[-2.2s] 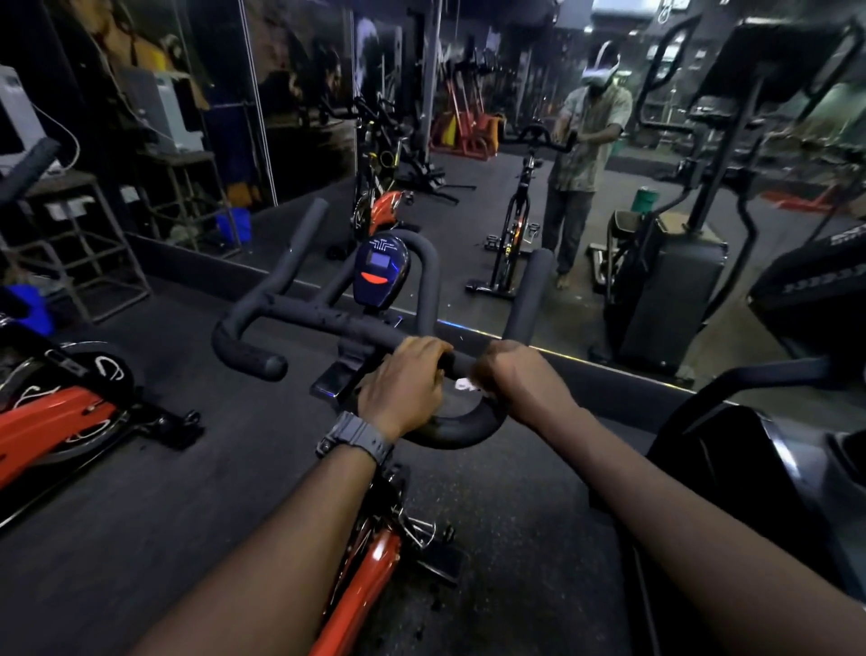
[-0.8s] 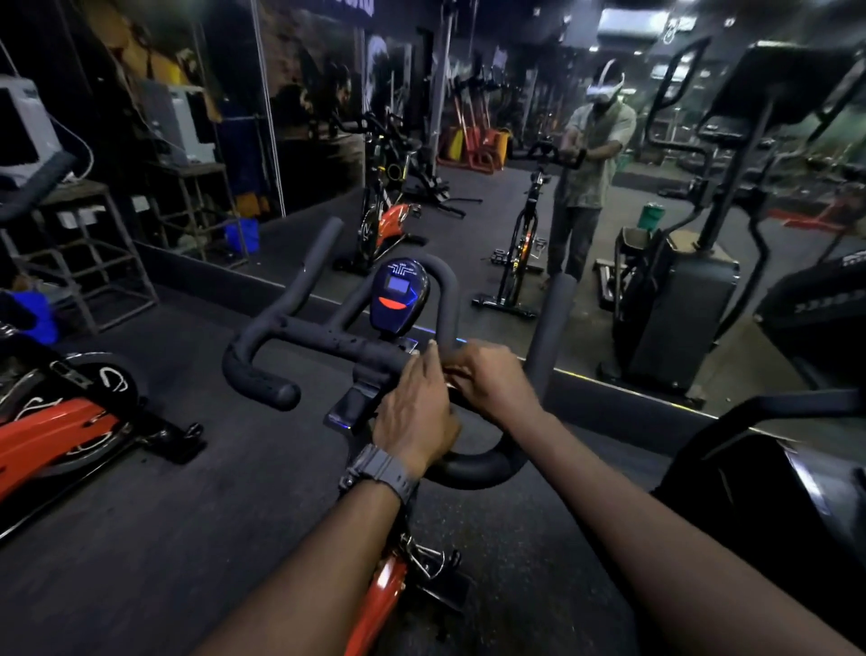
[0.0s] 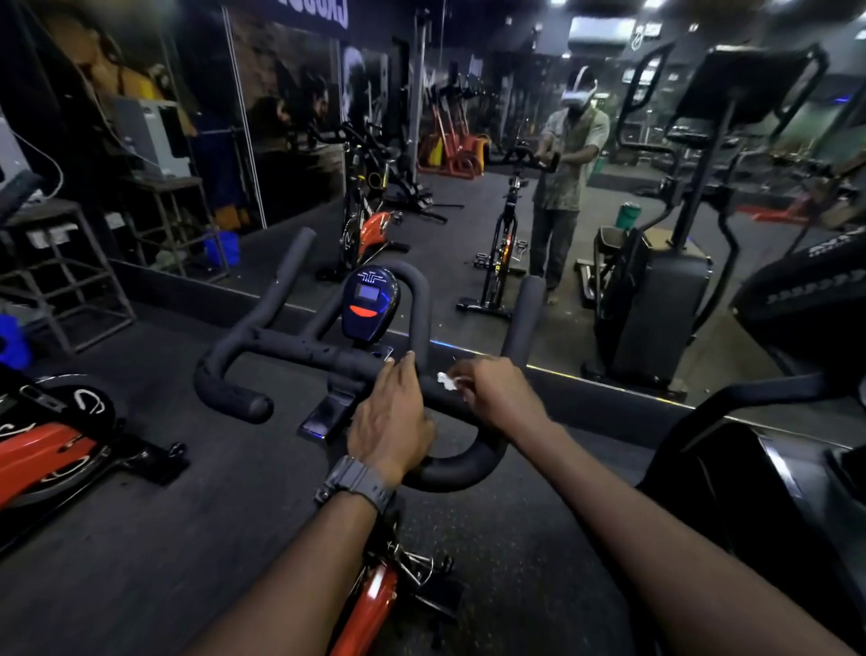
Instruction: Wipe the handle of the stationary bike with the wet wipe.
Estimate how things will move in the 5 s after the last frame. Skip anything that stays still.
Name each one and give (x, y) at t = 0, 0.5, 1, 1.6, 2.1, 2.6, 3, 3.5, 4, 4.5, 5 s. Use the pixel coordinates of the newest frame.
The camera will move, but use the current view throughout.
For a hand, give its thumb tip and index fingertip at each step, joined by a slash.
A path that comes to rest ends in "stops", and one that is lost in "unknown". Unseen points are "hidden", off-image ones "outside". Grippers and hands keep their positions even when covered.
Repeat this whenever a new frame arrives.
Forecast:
crumpled white wet wipe: (448, 381) (453, 383) (431, 335) (407, 281) (411, 268) (435, 285) (436, 294) (381, 258) (364, 269) (333, 288) (302, 306)
left hand: (417, 408)/(408, 352) (417, 407)/(408, 353) (401, 366)/(401, 328) (406, 366)/(403, 319) (412, 369)/(420, 338) (413, 320)/(422, 310) (398, 236)/(384, 272) (370, 224)/(372, 258) (340, 221)/(355, 267) (281, 255)/(307, 299) (279, 275)/(304, 314)
right hand: (466, 386)/(458, 384) (470, 398)/(453, 390) (405, 370)/(400, 360) (422, 285)/(421, 286) (426, 273)/(417, 267) (434, 301)/(428, 300) (429, 315)/(420, 305) (383, 253)/(379, 250) (371, 261)/(377, 258) (325, 265)/(326, 258) (309, 289)/(314, 290)

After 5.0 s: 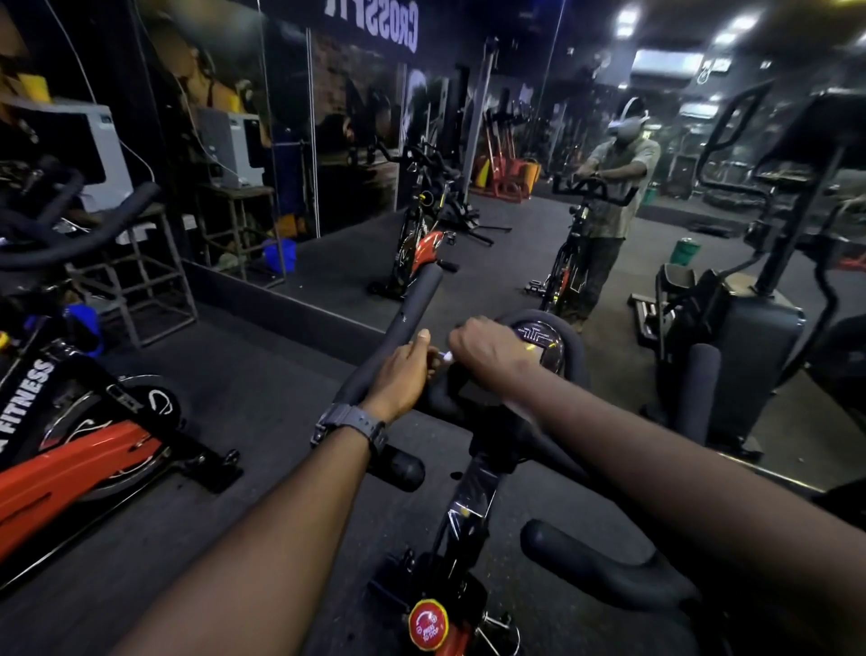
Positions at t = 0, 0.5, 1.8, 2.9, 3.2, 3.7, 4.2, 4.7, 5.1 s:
crumpled white wet wipe: (447, 357) (463, 419) hidden (606, 476) (592, 471) (497, 464) (482, 453) (434, 394) (369, 378)
left hand: (435, 324)/(447, 366) (438, 353)/(456, 369) (434, 364)/(449, 375) (497, 441)/(501, 407) (488, 436)/(502, 409) (451, 436)/(490, 410) (422, 425)/(451, 396) (374, 401)/(392, 378) (355, 388)/(373, 368)
right hand: (459, 340)/(458, 339) (489, 427)/(484, 426) (481, 434)/(474, 428) (622, 480)/(613, 475) (585, 477)/(584, 473) (488, 484)/(476, 476) (487, 460)/(481, 457) (444, 404)/(443, 399) (385, 375)/(390, 370)

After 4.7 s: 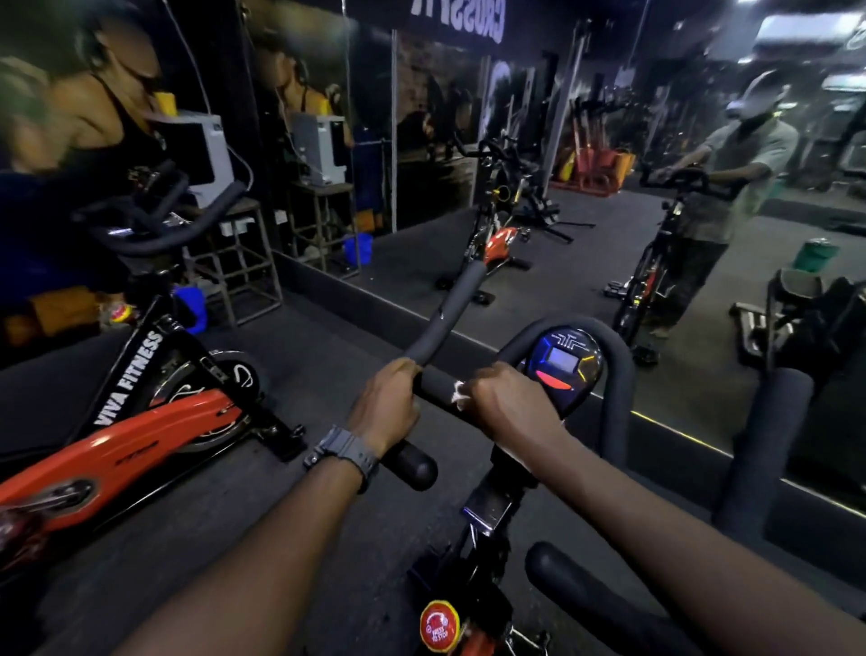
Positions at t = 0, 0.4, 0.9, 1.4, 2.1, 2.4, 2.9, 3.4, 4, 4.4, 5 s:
crumpled white wet wipe: (459, 394) (399, 372) (392, 357) (407, 351) (418, 324) (416, 313) (471, 308) (433, 353) (431, 326) (427, 337) (462, 306)
left hand: (399, 395)/(421, 374) (383, 380)/(403, 362) (386, 372)/(395, 355) (410, 355)/(391, 308) (417, 346)/(410, 301) (413, 346)/(411, 304) (412, 339)/(426, 314) (416, 336)/(426, 312) (415, 337)/(430, 318) (419, 334)/(430, 321) (441, 316)/(450, 301)
right hand: (469, 405)/(468, 400) (415, 370)/(421, 365) (403, 362)/(404, 363) (428, 343)/(433, 338) (436, 318)/(437, 315) (436, 321)/(439, 316) (474, 307)/(477, 308) (444, 343)/(444, 346) (439, 333)/(435, 330) (436, 323)/(434, 321) (457, 290)/(452, 304)

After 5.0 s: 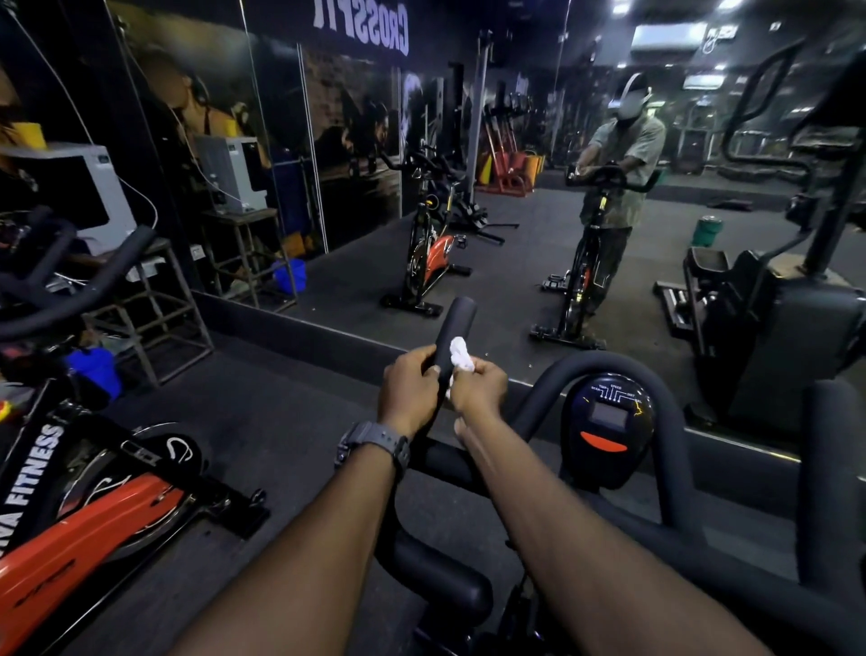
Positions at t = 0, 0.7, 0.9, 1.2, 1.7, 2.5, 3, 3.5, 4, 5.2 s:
crumpled white wet wipe: (460, 356) (469, 296) (441, 324) (427, 342) (384, 441) (384, 451) (364, 477) (363, 516) (361, 520) (442, 601)
left hand: (437, 371)/(441, 349) (427, 383)/(426, 364) (426, 388)/(423, 376) (410, 415)/(414, 411) (376, 456)/(381, 463) (375, 473)/(386, 468) (359, 489)/(367, 489) (363, 541)/(369, 518) (367, 554)/(333, 531) (382, 547)/(367, 533)
right hand: (451, 337)/(447, 355) (478, 302)/(468, 298) (455, 324)/(454, 324) (441, 328)/(446, 321) (401, 431)/(398, 424) (396, 447)/(405, 452) (372, 470)/(375, 469) (376, 511)/(370, 516) (369, 501)/(354, 511) (438, 612)/(437, 596)

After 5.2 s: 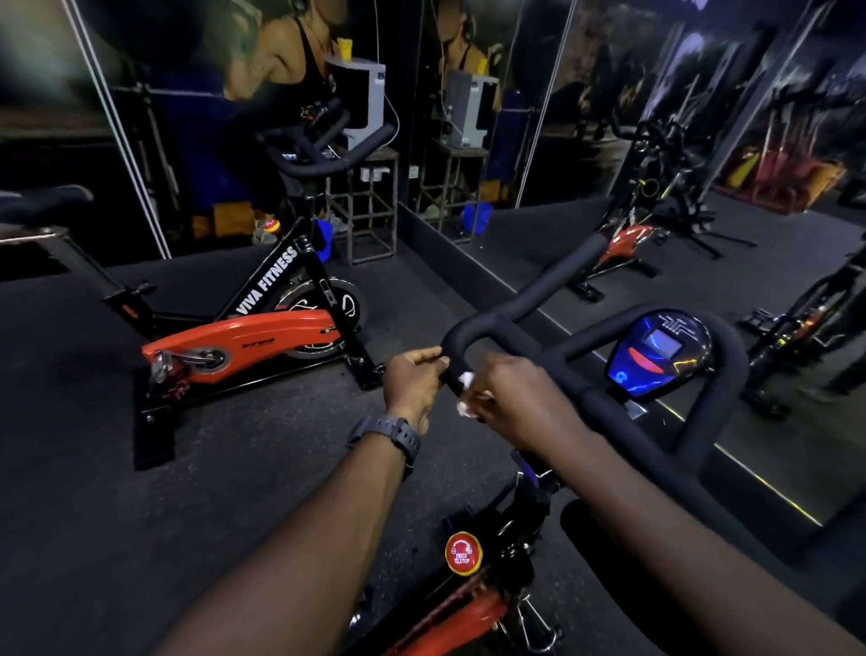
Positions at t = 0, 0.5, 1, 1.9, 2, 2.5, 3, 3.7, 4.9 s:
crumpled white wet wipe: (467, 395) (467, 375) (471, 413) (454, 331) (477, 313) (489, 308) (456, 320) hidden (444, 218)
left hand: (446, 363)/(442, 354) (451, 364)/(446, 356) (451, 346)/(450, 337) (462, 328)/(464, 322) (459, 328)/(465, 323) (463, 324)/(469, 318) (465, 323)/(468, 323) (498, 342)/(525, 328) (413, 224)/(415, 203)
right hand: (461, 397)/(465, 393) (457, 385)/(473, 386) (464, 357)/(450, 386) (458, 336)/(457, 335) (484, 311)/(492, 313) (502, 322)/(495, 317) (469, 326)/(465, 319) (546, 349)/(551, 346) (438, 206)/(445, 204)

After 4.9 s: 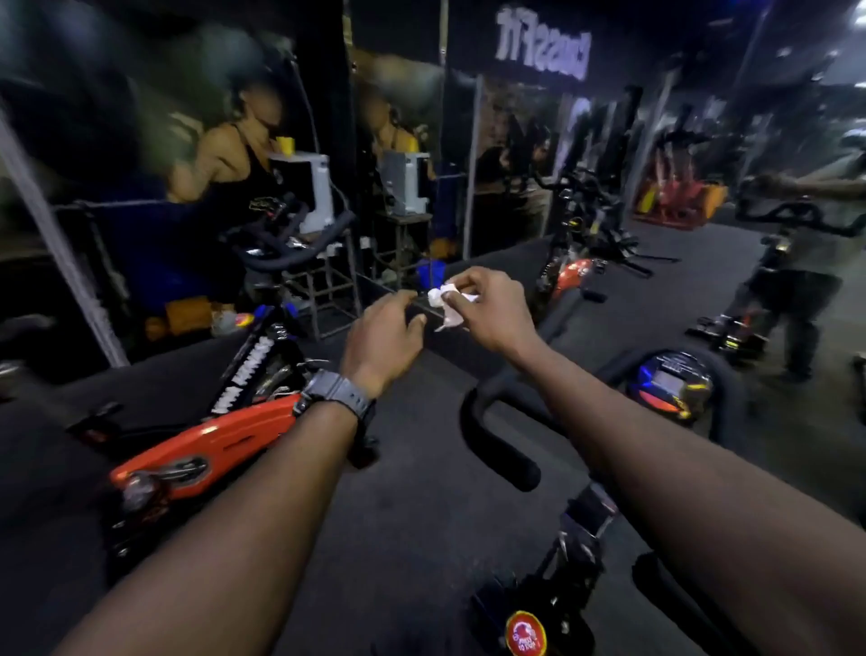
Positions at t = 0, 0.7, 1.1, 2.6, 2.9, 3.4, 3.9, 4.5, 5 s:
crumpled white wet wipe: (448, 303) outside outside outside outside outside outside outside outside

